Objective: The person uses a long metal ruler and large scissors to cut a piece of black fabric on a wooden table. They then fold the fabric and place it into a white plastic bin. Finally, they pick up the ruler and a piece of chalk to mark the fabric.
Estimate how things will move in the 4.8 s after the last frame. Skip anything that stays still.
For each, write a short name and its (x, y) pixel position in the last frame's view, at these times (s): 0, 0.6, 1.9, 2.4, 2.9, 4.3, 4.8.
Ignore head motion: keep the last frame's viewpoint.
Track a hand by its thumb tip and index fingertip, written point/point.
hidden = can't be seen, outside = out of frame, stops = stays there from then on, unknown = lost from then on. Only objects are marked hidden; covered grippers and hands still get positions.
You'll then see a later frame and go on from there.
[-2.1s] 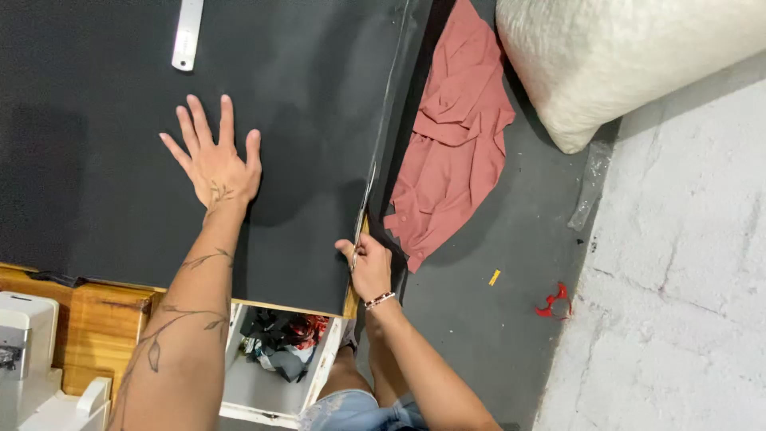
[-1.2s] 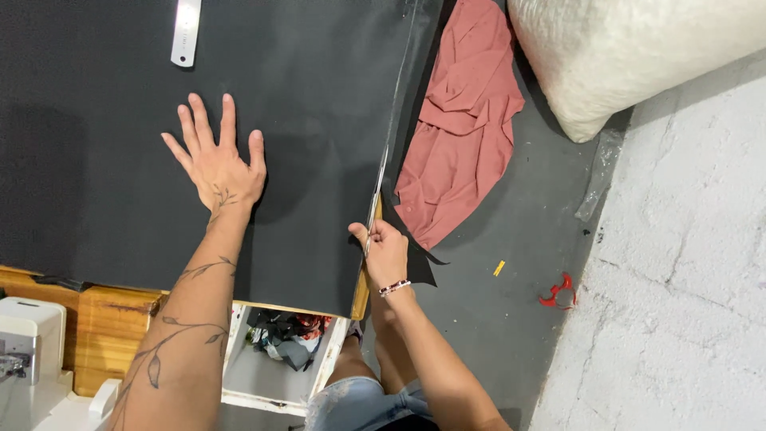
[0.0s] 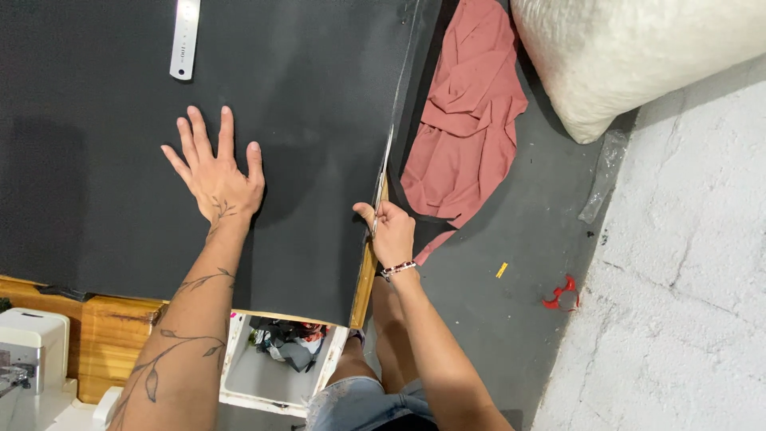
large metal scissors: (381, 186) (385, 166) (393, 116) (396, 103) (400, 93) (410, 46) (416, 26)
right hand: (356, 201)/(375, 227) (359, 182)/(375, 208) (368, 134)/(383, 165) (373, 122)/(387, 153) (376, 111)/(393, 143) (382, 63)/(398, 99) (387, 39)/(400, 82)

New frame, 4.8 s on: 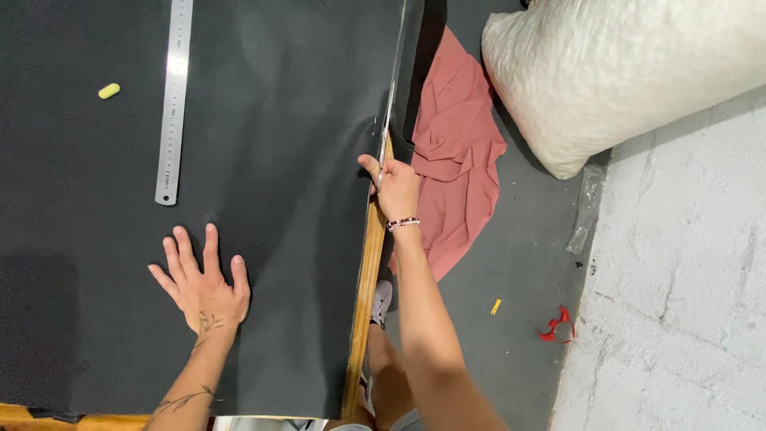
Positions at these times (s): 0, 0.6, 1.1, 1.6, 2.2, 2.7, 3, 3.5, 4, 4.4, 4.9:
large metal scissors: (384, 140) (386, 123) (391, 102) (396, 82) (396, 55) (399, 30) (399, 33) (402, 9) outside outside outside
right hand: (358, 155)/(373, 186) (364, 135)/(382, 167) (366, 116)/(385, 148) (372, 93)/(389, 127) (374, 63)/(409, 96) (379, 37)/(414, 73) (375, 43)/(411, 76) (378, 15)/(414, 52) outside/(414, 36) outside/(421, 20) outside/(422, 9)

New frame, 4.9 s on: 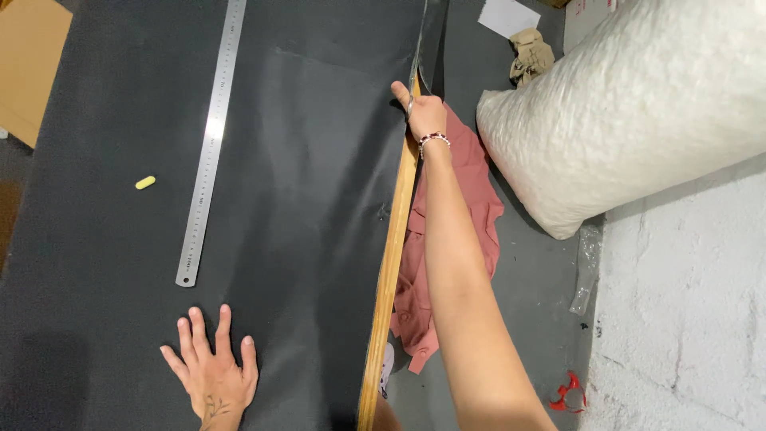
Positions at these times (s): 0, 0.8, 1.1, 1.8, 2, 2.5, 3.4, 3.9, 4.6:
large metal scissors: (413, 81) (416, 82) (421, 272) (496, 408) (493, 358) (530, 286) (424, 154) (425, 83) (419, 79)
left hand: (247, 339)/(224, 309) (245, 341)/(222, 311) (247, 348)/(224, 316) (253, 359)/(230, 326) (257, 350)/(232, 316) (260, 369)/(235, 337) (294, 157)/(265, 126) (299, 138)/(271, 111) (294, 132)/(266, 108)
right hand: (391, 84)/(425, 112) (397, 86)/(415, 123) (415, 292)/(399, 318) outside (480, 386)/(483, 398) (519, 322)/(521, 330) (408, 167)/(409, 203) (406, 94)/(412, 122) (402, 89)/(418, 112)

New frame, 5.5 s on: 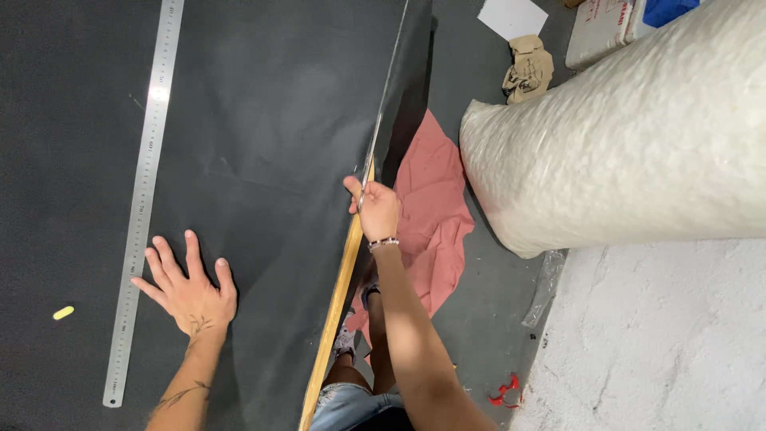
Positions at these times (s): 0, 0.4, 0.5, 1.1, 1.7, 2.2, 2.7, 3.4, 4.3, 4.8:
large metal scissors: (367, 168) (372, 159) (373, 153) (380, 125) (387, 101) (391, 82) (397, 66) (408, 30) (410, 15) (413, 16)
right hand: (345, 177)/(362, 209) (348, 169)/(370, 200) (350, 165)/(366, 197) (358, 135)/(371, 169) (368, 105)/(373, 147) (371, 86)/(375, 130) (377, 70)/(383, 114) (387, 29)/(389, 76) (392, 8)/(394, 58) (392, 15)/(397, 60)

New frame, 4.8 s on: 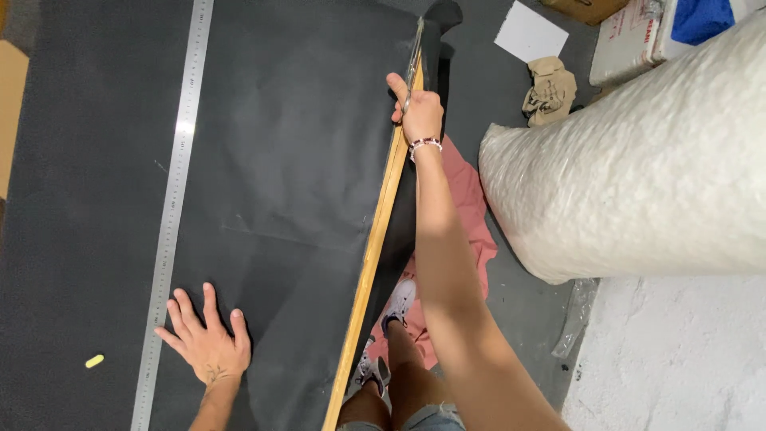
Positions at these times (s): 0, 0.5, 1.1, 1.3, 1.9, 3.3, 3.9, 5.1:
large metal scissors: (412, 74) (412, 272) (533, 127) (542, 4) outside outside outside outside
narrow strip of black fabric: (432, 72) (432, 72) (432, 72) (432, 72) (443, 38) (450, 41) (456, 35) outside
left hand: (234, 311)/(207, 286) (243, 315)/(213, 289) (244, 305)/(215, 278) (291, 212)/(278, 214) (433, 31)/(426, 34) (454, 35)/(459, 38) (470, 23)/(468, 26) (515, 36)/(488, 79)
right hand: (390, 75)/(398, 116) (398, 294)/(410, 317) (518, 154)/(527, 176) (539, 46)/(548, 55) (515, 5)/outside outside outside outside

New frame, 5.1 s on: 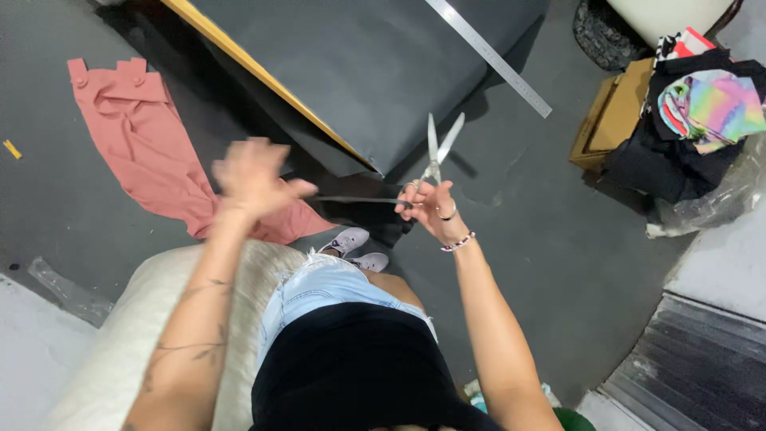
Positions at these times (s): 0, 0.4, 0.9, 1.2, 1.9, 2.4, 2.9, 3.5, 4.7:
large metal scissors: (436, 164) (501, 148) (476, 179) (438, 184) (627, 251) (710, 113) outside outside outside
narrow strip of black fabric: (359, 200) (404, 191) (387, 191) (384, 174) (472, 243) (509, 139) (533, 63) (484, 34) outside
left hand: (313, 186)/(288, 152) (382, 172)/(384, 195) (325, 117)/(330, 148) (386, 147)/(392, 173) (592, 263)/(584, 281) (695, 66)/(689, 87) outside outside outside
right hand: (454, 180)/(408, 198) (521, 172)/(464, 175) (463, 189)/(437, 195) (405, 215)/(410, 196) (589, 256)/(590, 260) (673, 121)/(674, 128) outside outside outside

